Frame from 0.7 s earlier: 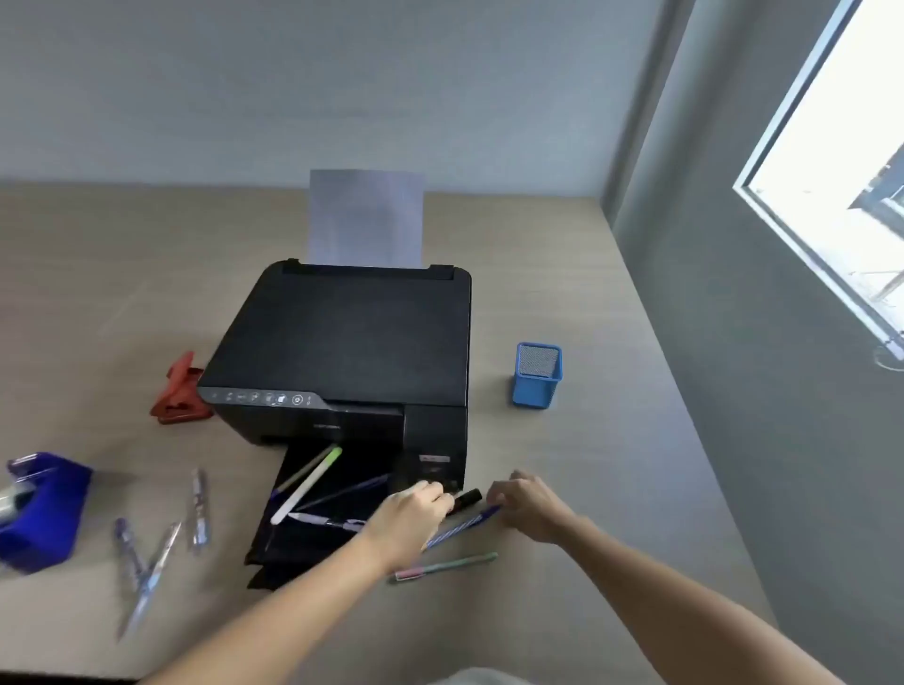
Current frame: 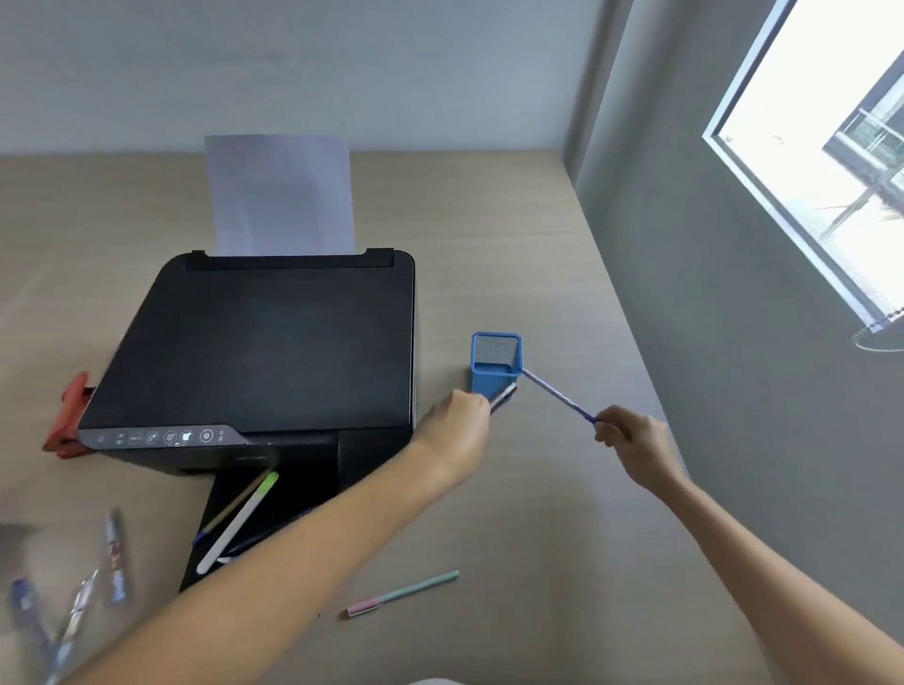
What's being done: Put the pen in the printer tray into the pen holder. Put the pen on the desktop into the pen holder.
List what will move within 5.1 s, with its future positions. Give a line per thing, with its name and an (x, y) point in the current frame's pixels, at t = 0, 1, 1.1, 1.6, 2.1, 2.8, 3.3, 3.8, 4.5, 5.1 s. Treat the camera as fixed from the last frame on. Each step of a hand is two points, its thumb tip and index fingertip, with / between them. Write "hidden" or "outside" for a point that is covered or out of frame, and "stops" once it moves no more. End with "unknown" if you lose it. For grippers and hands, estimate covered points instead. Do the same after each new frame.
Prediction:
black marker: (501, 397) (474, 377) (474, 377) (474, 377) hidden hidden hidden hidden hidden hidden
blue ballpoint pen: (559, 397) (508, 369) (508, 369) (508, 369) (508, 369) (508, 369) (508, 369) (508, 369) hidden hidden
teal and pink pen: (403, 593) (403, 593) (402, 593) (446, 526) (516, 356) hidden hidden hidden hidden hidden
lilac and white pen: hidden (303, 561) (304, 563) (350, 519) (482, 338) (496, 351) (496, 351) (496, 351) hidden hidden
green and white pen with brown pencil: (237, 521) (237, 521) (237, 521) (237, 521) (237, 521) (247, 508) (244, 491) (253, 515) hidden hidden
dark blue pen: (268, 531) (268, 531) (268, 531) (268, 531) (268, 531) (268, 531) (255, 547) (295, 476) (503, 345) hidden
left hand: (461, 421)/(465, 421) (312, 562)/(314, 547) (302, 571)/(310, 553) (357, 535)/(348, 535) (478, 340)/(479, 344) (221, 540)/(219, 537) (219, 559)/(209, 535) (206, 548)/(215, 553) (456, 348)/(470, 349) (392, 308)/(398, 277)
right hand: (605, 431)/(599, 437) (445, 559)/(441, 541) (439, 590)/(434, 562) (493, 506)/(493, 515) (545, 344)/(542, 352) (321, 556)/(308, 552) (343, 555)/(323, 528) (370, 471)/(370, 472) (538, 349)/(522, 346) (476, 305)/(466, 290)

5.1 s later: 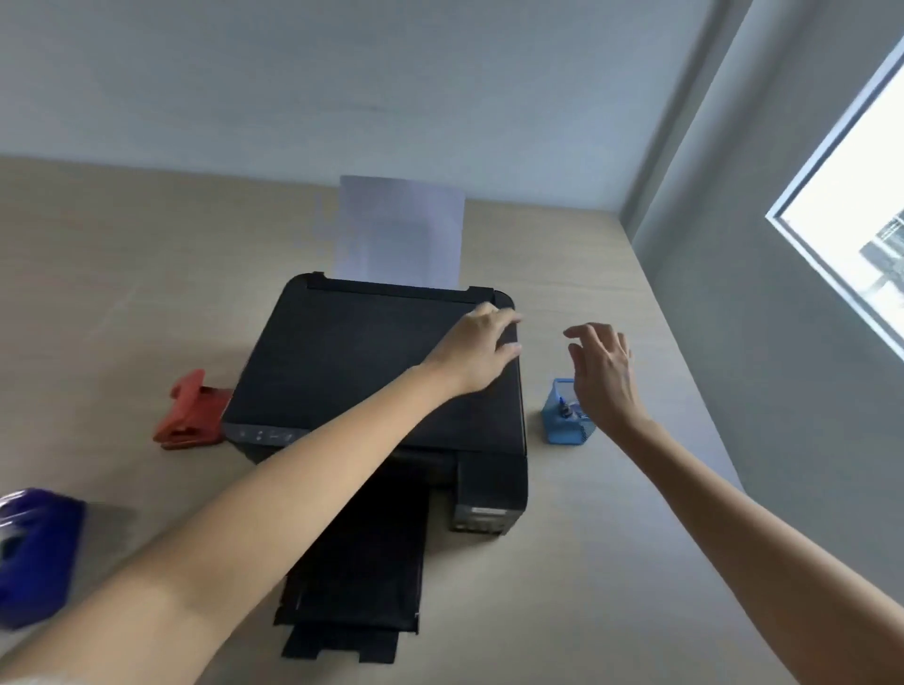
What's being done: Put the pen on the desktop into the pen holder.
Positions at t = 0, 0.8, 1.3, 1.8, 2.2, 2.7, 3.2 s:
patterned pen with pale blue cap: hidden (202, 559) (233, 549) (203, 474) (561, 339) (596, 383) (583, 391)
light blue and white pen: hidden hidden (56, 633) (136, 573) (343, 376) (564, 372) (555, 364)
clear pen with blue cap: (123, 614) (123, 614) (123, 614) (137, 549) (347, 357) (570, 355) (563, 356)
left hand: (518, 345)/(518, 317) (160, 608)/(170, 597) (60, 588)/(76, 597) (142, 544)/(145, 562) (345, 342)/(354, 332) (563, 350)/(572, 348) (568, 359)/(570, 364)
right hand: (579, 349)/(570, 335) (189, 523)/(202, 526) (207, 552)/(222, 541) (194, 477)/(178, 454) (564, 341)/(585, 290) (616, 383)/(615, 357) (602, 388)/(604, 376)

